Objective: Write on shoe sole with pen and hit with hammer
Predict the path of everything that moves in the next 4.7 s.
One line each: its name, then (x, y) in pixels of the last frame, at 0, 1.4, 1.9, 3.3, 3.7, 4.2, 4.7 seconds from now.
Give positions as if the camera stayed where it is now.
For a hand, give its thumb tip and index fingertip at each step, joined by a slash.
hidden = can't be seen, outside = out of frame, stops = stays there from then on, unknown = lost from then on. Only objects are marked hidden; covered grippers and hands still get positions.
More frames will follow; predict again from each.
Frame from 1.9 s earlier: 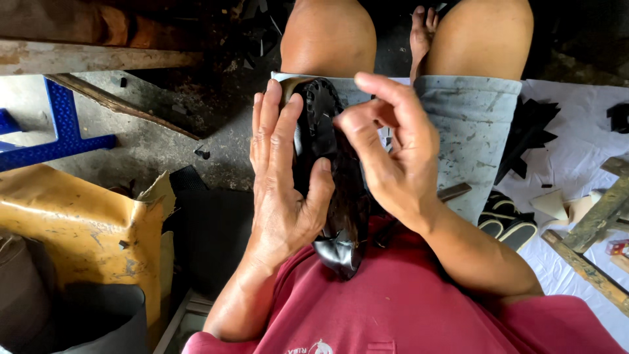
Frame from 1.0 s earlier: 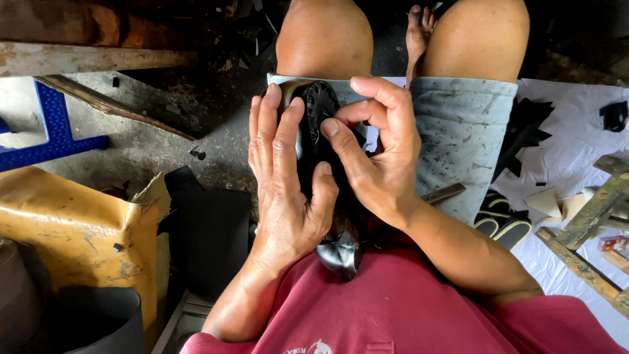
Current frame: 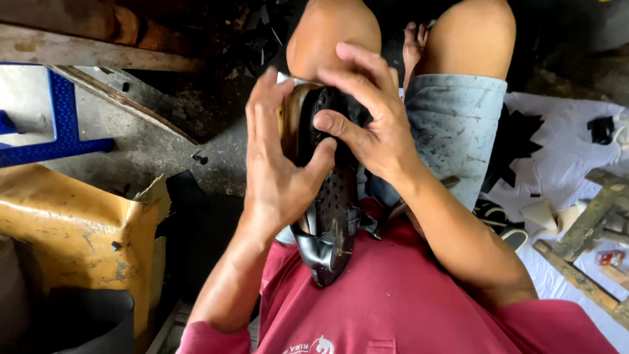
black sandal on a wooden last: (324, 184) (415, 116) (418, 111) (415, 112) (414, 137) (397, 131) (404, 127)
cobbler's hammer with wooden handle: (411, 211) (411, 211) (530, 233) (424, 231) (438, 219) stops
left hand: (327, 147)/(294, 86) (371, 132)/(341, 83) (380, 104)/(345, 36) (373, 110)/(346, 56) (344, 152)/(334, 111) (326, 178)/(331, 153) (328, 165)/(334, 132)
right hand: (318, 116)/(321, 74) (483, 171)/(531, 141) (486, 248)/(501, 242) (425, 263)/(452, 258) (408, 192)/(417, 186) (375, 190)/(365, 192) (352, 185)/(353, 188)

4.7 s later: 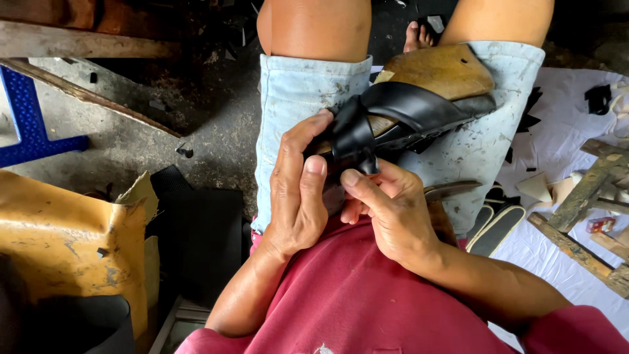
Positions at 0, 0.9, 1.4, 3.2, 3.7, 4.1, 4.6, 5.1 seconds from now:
black sandal on a wooden last: (403, 110) (404, 106) (408, 108) (377, 164) (390, 119) (384, 111) (405, 128) (406, 126)
cobbler's hammer with wooden handle: (438, 214) (438, 214) (438, 214) hidden hidden hidden (519, 138) (551, 112)
left hand: (319, 160)/(323, 121) (337, 159)/(324, 121) (338, 161)/(328, 119) (435, 117)/(423, 36) (443, 77)/(442, 30) (442, 73)/(445, 33) (450, 55)/(467, 39) outside/(472, 7)
right hand: (347, 177)/(348, 180) (367, 166)/(392, 160) (360, 161)/(385, 165) unknown

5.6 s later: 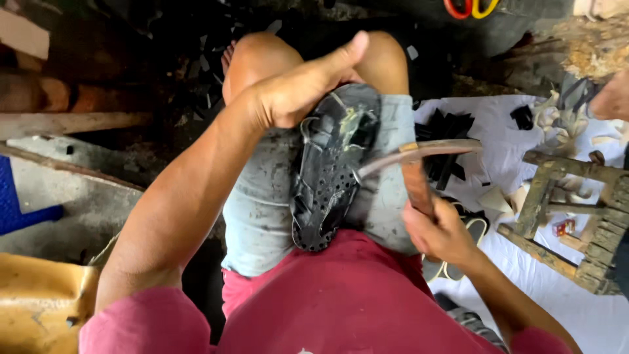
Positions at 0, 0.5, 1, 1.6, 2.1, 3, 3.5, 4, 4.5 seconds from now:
black sandal on a wooden last: (334, 165) (352, 171) (356, 172) (376, 168) (377, 174) (385, 169) (379, 176) (377, 179) (376, 183)
cobbler's hammer with wooden handle: (417, 179) (383, 235) stops
left hand: (358, 37)/(376, 103) (285, 102)/(354, 113) (301, 147)/(344, 125) (363, 192)/(363, 136) (367, 192)/(376, 132) (391, 174)/(379, 133) (388, 181)/(378, 134) (407, 153)/(388, 129) (394, 162)/(381, 137)
right hand: (406, 216)/(423, 239) (399, 226)/(398, 188) (380, 193)/(369, 150) (386, 178)/(394, 185) (384, 179)/(391, 192) (422, 165)/(422, 142) (399, 166)/(423, 163) (391, 160)/(412, 155) (395, 145)/(423, 105)

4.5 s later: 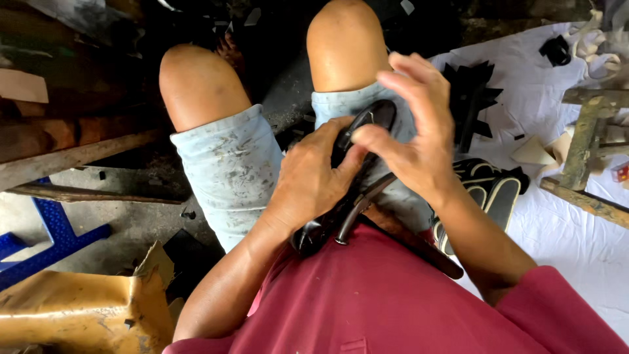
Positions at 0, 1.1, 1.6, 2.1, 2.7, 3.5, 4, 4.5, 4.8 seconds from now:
black sandal on a wooden last: (349, 172) (311, 172) (309, 169) (307, 174) (275, 153) (285, 168) (284, 168) (284, 163) (288, 155)
cobbler's hammer with wooden handle: (387, 221) (430, 212) (437, 159) (387, 156) (373, 228) stops
left hand: (364, 147)/(352, 120) (334, 91)/(363, 84) (283, 39)/(342, 79) (279, 42)/(335, 79) (151, 113)/(165, 92) (317, 214)/(322, 189) (317, 212)/(311, 206) (322, 201)/(320, 194) (327, 181)/(325, 180)
right hand: (357, 129)/(381, 79) (416, 230)/(427, 221) (395, 177)/(401, 179) (380, 178)/(393, 168) (361, 224)/(391, 158) (336, 216)/(336, 203) (340, 212)/(346, 198) (344, 193)/(360, 185) (350, 169)/(368, 174)

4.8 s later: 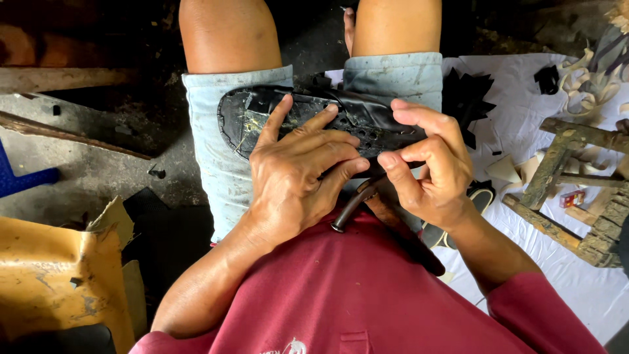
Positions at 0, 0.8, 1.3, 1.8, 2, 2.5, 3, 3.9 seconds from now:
black sandal on a wooden last: (322, 123) (325, 119) (328, 118) (315, 123) (314, 124) (304, 133) (374, 78) (332, 116)
cobbler's hammer with wooden handle: (388, 216) (388, 216) (388, 216) (389, 215) (457, 206) (453, 159) (459, 170) (408, 194)
left hand: (363, 160)/(358, 158) (359, 172)/(370, 155) (349, 149)/(367, 136) (352, 152)/(354, 134) (349, 157)/(351, 142) (245, 167)/(194, 99) (315, 34)/(354, 15) (281, 82)/(322, 80)
right hand: (388, 152)/(401, 160) (402, 115)/(434, 61) (404, 118)/(423, 73) (398, 250)/(422, 255) (455, 250)/(476, 256) (437, 210)/(447, 189) (424, 212)/(426, 201) (396, 209)/(410, 192)

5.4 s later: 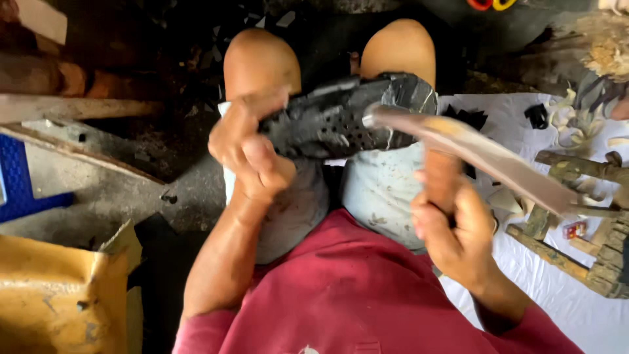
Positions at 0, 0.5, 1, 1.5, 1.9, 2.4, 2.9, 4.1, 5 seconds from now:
black sandal on a wooden last: (344, 118) (342, 111) (336, 115) (336, 105) (329, 103) (354, 97) (373, 97) (363, 106) (324, 62)
cobbler's hammer with wooden handle: (442, 162) (400, 161) (452, 192) (378, 157) (413, 169) (422, 158) (493, 182) (446, 144) (405, 227)
left hand: (251, 154)/(292, 102) (228, 136)/(289, 90) (229, 121)/(286, 83) (237, 115)/(276, 68) (237, 101)/(254, 62) (281, 72)/(274, 51) (293, 66)/(308, 75) (314, 110)/(293, 88) (255, 68)/(374, 79)
right hand: (419, 205)/(418, 191) (372, 188)/(381, 172) (386, 199)/(385, 191) (372, 193)/(386, 185) (381, 200)/(393, 178) (417, 195)/(419, 184) (460, 207)/(476, 183) (433, 173)/(428, 197) (376, 235)/(388, 177)

